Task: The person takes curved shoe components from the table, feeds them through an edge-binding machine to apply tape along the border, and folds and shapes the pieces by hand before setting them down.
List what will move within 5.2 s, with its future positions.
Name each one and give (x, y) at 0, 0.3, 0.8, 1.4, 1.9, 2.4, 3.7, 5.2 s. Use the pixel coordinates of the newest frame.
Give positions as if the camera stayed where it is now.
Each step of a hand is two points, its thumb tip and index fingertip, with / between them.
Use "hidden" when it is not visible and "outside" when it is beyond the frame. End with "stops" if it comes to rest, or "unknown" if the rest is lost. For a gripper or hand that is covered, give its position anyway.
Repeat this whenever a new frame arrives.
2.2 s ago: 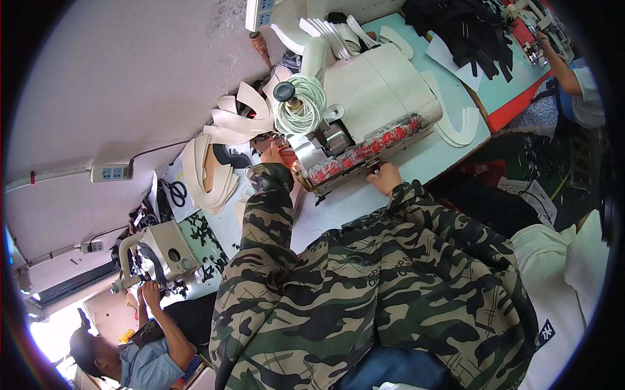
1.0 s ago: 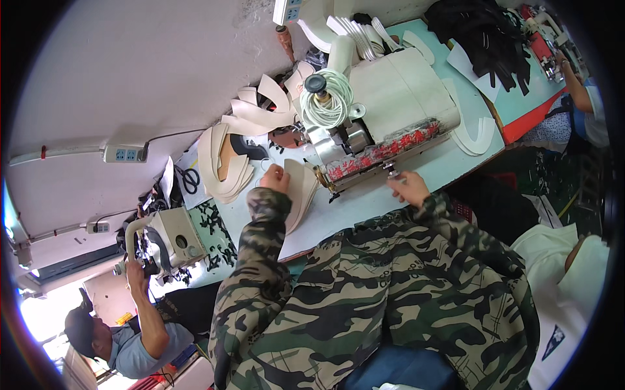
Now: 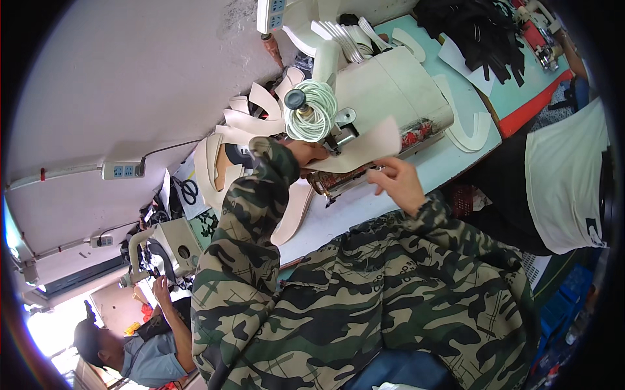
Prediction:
curved cream shoe piece: (357, 153) (347, 121) (356, 150) (514, 60) (464, 140) (464, 140) hidden hidden
curved cream shoe piece: hidden hidden hidden (290, 219) (288, 214) (337, 192) (468, 121) (352, 176)
left hand: (323, 155)/(323, 161) (326, 150)/(323, 159) (324, 154)/(321, 160) (293, 202)/(284, 191) (273, 198)/(275, 195) (317, 194)/(319, 201) (217, 74)/(231, 85) (342, 168)/(337, 169)
right hand: (373, 172)/(371, 173) (368, 160)/(375, 162) (339, 131)/(341, 121) (500, 96)/(497, 92) (401, 190)/(402, 176) (368, 182)/(365, 180) (485, 142)/(478, 129) (372, 177)/(370, 160)

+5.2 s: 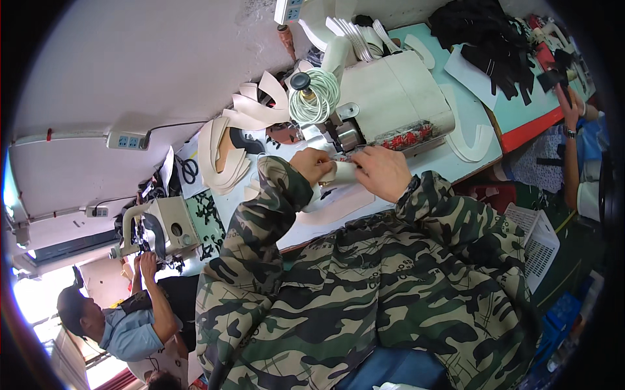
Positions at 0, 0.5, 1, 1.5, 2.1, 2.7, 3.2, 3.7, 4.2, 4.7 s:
curved cream shoe piece: (341, 173) (345, 170) (344, 165) (348, 152) (357, 149) (386, 152) (415, 147) (432, 139) (442, 151) (448, 149)
left hand: (332, 164)/(327, 164) (343, 163)/(339, 166) (336, 155)/(335, 158) (341, 147)/(339, 140) (342, 152)/(341, 149) (364, 143)/(366, 138) (391, 175)/(392, 166) (405, 163)/(407, 163) (413, 147)/(414, 161) (432, 157)/(426, 165)
right hand: (360, 175)/(359, 159) (362, 167)/(362, 158) (358, 154)/(362, 150) (363, 136)/(365, 129) (362, 119)/(366, 112) (388, 178)/(382, 166) (417, 164)/(408, 168) (426, 168)/(420, 157) (438, 162)/(433, 151) (447, 155)/(441, 142)

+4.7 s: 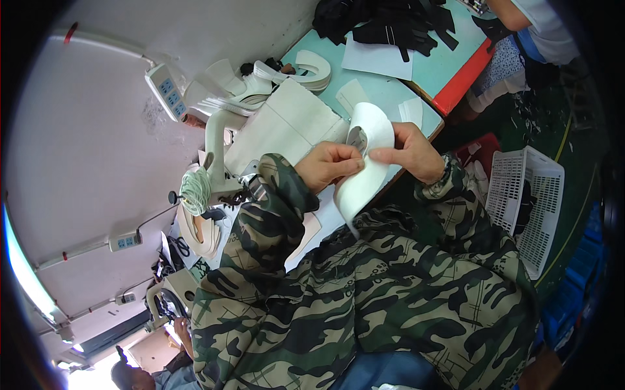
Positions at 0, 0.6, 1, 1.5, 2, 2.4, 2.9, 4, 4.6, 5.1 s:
curved cream shoe piece: (374, 146) (393, 138) stops
curved cream shoe piece: (309, 229) (318, 230) (321, 231) (323, 231) (291, 235) (301, 203) (296, 199) (299, 170) (321, 170) (338, 199)
left hand: (361, 162)/(361, 172) (332, 223)/(329, 213) (302, 257)/(293, 246) (315, 240)/(313, 238) (282, 234)/(285, 227) (293, 211)/(295, 215) (281, 192)/(283, 196) (283, 187)/(283, 194) (296, 190)/(308, 198) (330, 203)/(341, 205)
right hand: (374, 153)/(365, 143) (391, 165)/(391, 171) (232, 208)/(228, 180) (207, 180)/(221, 180) (320, 221)/(318, 218) (326, 183)/(322, 178) (321, 193)/(321, 191) (330, 182)/(321, 171) (344, 222)/(328, 209) (348, 190)/(344, 187)

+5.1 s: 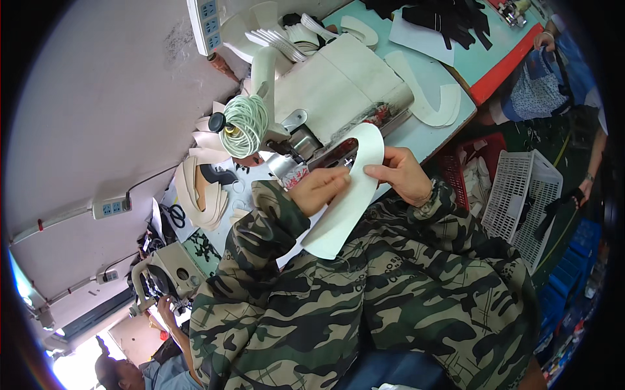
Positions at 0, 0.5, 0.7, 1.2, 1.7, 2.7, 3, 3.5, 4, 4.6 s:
curved cream shoe piece: (361, 175) (367, 180) (362, 167) (367, 166) (412, 155) (406, 118) (412, 109) (424, 117) (426, 113) (437, 111)
left hand: (349, 180)/(357, 183) (359, 178)/(355, 185) (350, 156)/(355, 164) (342, 155)/(356, 155) (370, 182)/(372, 178) (314, 225)/(312, 220) (291, 218)/(291, 216) (298, 210)/(299, 215) (289, 217)/(293, 216) (274, 199)/(279, 194)
right hand: (369, 168)/(364, 165) (375, 160)/(369, 149) (372, 166)/(367, 157) (372, 150)/(367, 151) (430, 120)/(424, 120) (412, 106)/(413, 99) (417, 102)/(421, 106) (416, 103)/(422, 93) (430, 108)/(429, 100) (335, 184)/(343, 181)

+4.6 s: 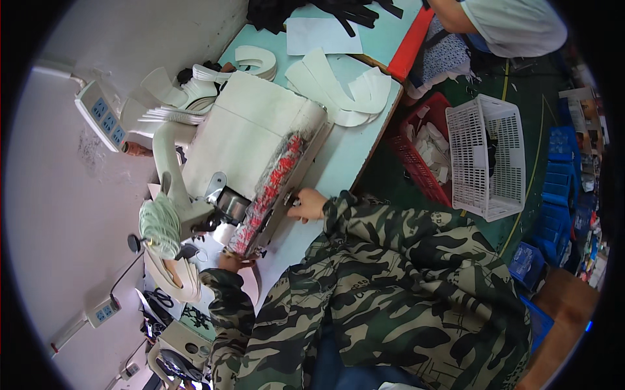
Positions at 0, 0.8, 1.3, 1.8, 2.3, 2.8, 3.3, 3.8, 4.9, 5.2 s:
curved cream shoe piece: (251, 281) (251, 281) (251, 281) (251, 281) (234, 263) (222, 279) (235, 249) (237, 239) (248, 209) (268, 207)
left hand: (242, 250)/(245, 243) (212, 208)/(220, 210) (206, 211)/(215, 213) (218, 224)/(210, 219) (248, 254)/(235, 249) (223, 267)/(221, 260) (237, 230)/(240, 234) (231, 223)/(232, 225) (235, 216)/(237, 222) (247, 219)/(262, 225)
right hand: (288, 216)/(295, 209) (302, 194)/(305, 186) (298, 195)/(303, 187) (299, 196)/(303, 188) (298, 193)/(303, 187) (285, 237)/(290, 229) (269, 211)/(270, 209) (268, 215)/(268, 214) (292, 233)/(274, 225) (302, 253)/(285, 248)

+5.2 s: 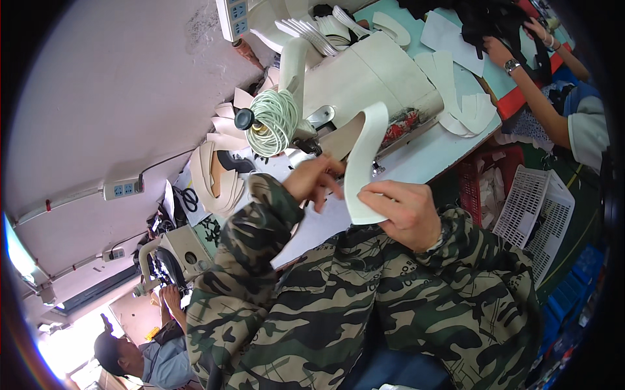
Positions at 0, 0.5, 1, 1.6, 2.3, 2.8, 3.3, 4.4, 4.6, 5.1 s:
curved cream shoe piece: (365, 151) (377, 179) (460, 68) (467, 113) (467, 113) (467, 113) (467, 113) hidden hidden hidden
curved cream shoe piece: (290, 221) (290, 221) (290, 221) (287, 211) (338, 174) (343, 142) (336, 135) (447, 98) (443, 110) (443, 110)
left hand: (330, 158)/(339, 172) (357, 170)/(369, 180) (293, 168)/(296, 168) (276, 206)/(270, 204) (315, 178)/(317, 185) (307, 150)/(303, 155) (299, 155)/(300, 164) (297, 209)/(287, 198) (301, 201)/(304, 203) (313, 196)/(316, 198)
right hand: (377, 209)/(368, 195) (386, 173)/(380, 169) (468, 80)/(463, 80) (437, 137)/(436, 143) (358, 162)/(354, 156) (378, 160)/(376, 161) (316, 128)/(320, 119) (451, 109)/(444, 99) (442, 133)/(433, 118) (360, 175)/(365, 179)

